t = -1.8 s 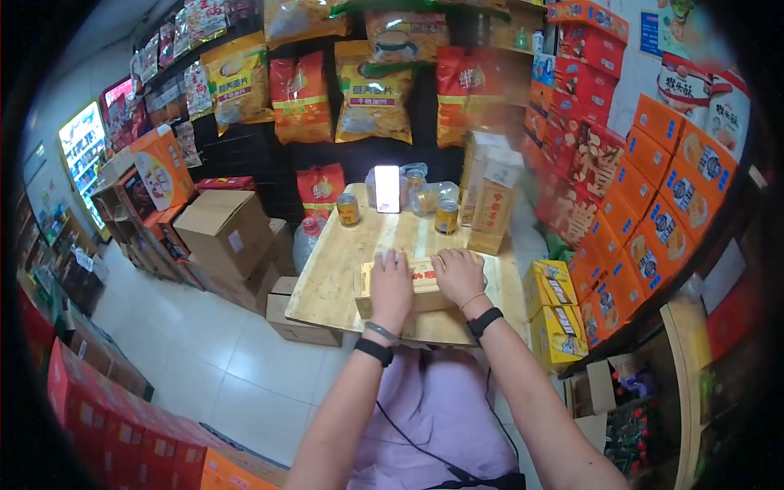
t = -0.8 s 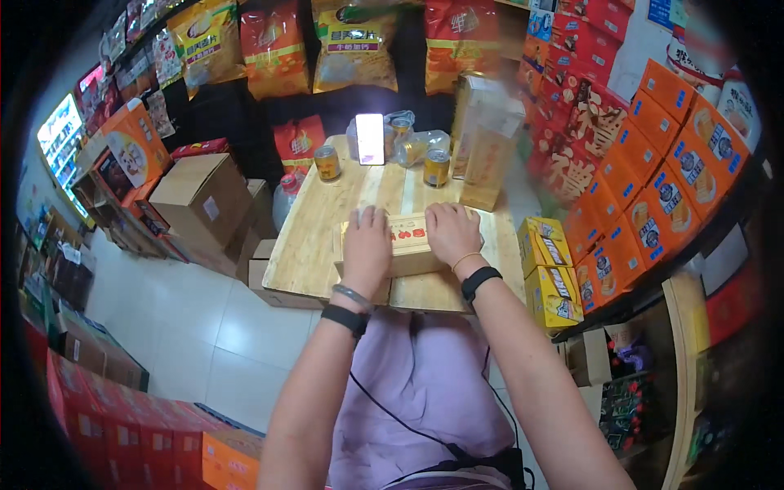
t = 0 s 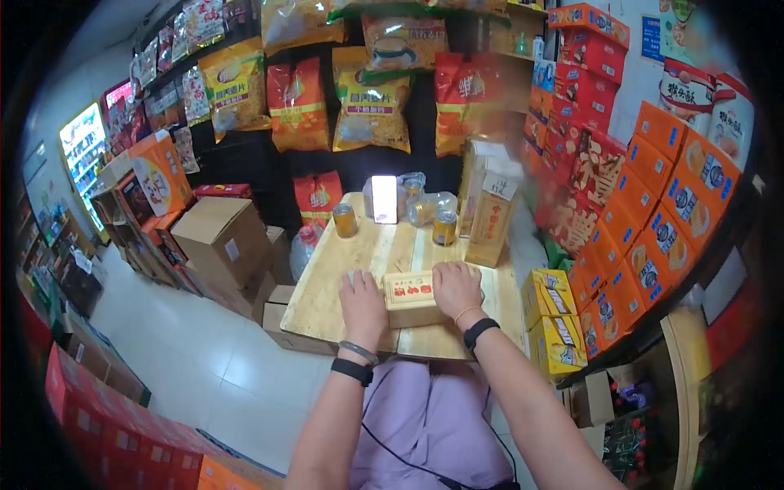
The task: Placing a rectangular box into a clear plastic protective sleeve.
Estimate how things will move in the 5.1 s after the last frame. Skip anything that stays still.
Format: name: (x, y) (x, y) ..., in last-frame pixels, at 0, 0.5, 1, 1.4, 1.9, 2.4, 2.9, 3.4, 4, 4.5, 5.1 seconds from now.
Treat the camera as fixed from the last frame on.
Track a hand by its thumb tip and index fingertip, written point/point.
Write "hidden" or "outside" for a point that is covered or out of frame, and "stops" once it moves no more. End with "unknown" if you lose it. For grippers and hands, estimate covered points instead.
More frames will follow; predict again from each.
small white wipe: (354, 276) (369, 274) (385, 272) (412, 277) (378, 273) (402, 280) (364, 278) (421, 272) (394, 274) (400, 281) (409, 265)
left hand: (379, 291)/(367, 274) (441, 294)/(438, 272) (410, 292)/(400, 273) (430, 295)/(424, 276) (398, 293)/(390, 274) (422, 297)/(416, 278) (389, 295)/(382, 276) (439, 296)/(439, 276) (407, 294)/(401, 274) (417, 301)/(413, 280) (421, 289)/(420, 267)
right hand: (437, 272)/(439, 272) (442, 277)/(442, 277) (444, 288)/(450, 274) stops

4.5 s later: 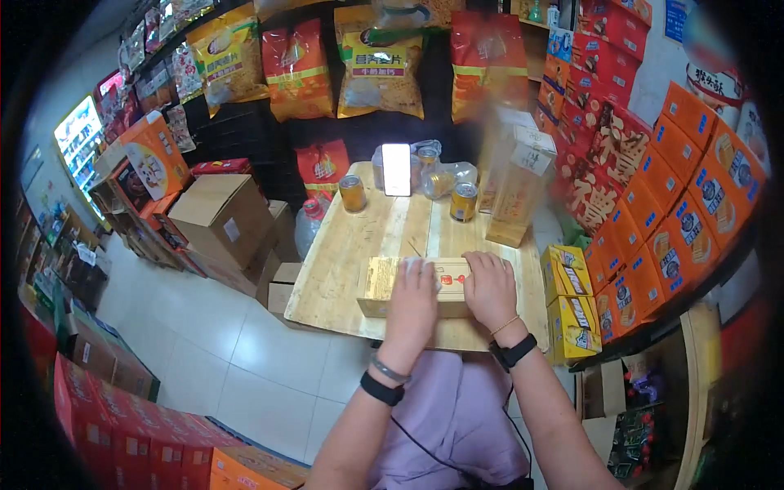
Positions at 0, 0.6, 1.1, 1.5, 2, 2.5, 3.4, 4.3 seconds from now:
small white wipe: (415, 263) (424, 245) (389, 259) (419, 250) (418, 263) (419, 253) (394, 253) (370, 262)
left hand: (434, 285)/(429, 263) (437, 272)/(436, 247) (416, 282)/(413, 260) (435, 278)/(435, 253) (432, 286)/(434, 265) (435, 278)/(434, 253) (413, 277)/(410, 255) (391, 283)/(385, 261)

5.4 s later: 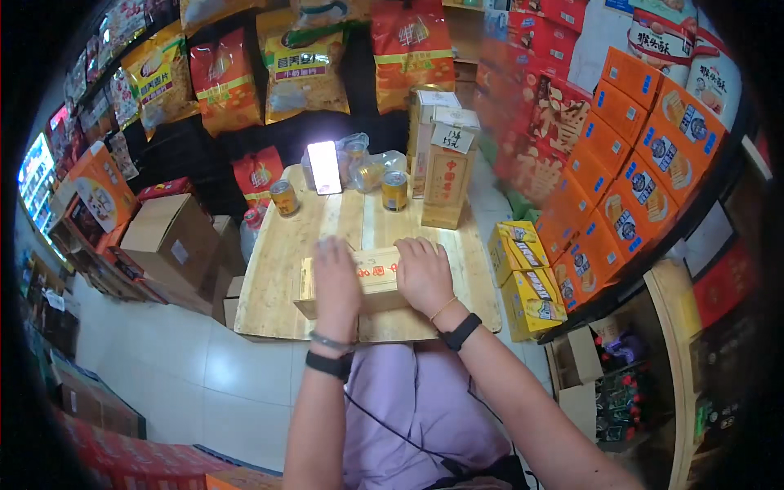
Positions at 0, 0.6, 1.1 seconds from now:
small white wipe: (330, 245) (323, 263) (380, 238)
left hand: (352, 263)/(344, 241) (348, 285)/(341, 262) (390, 259)/(387, 236)

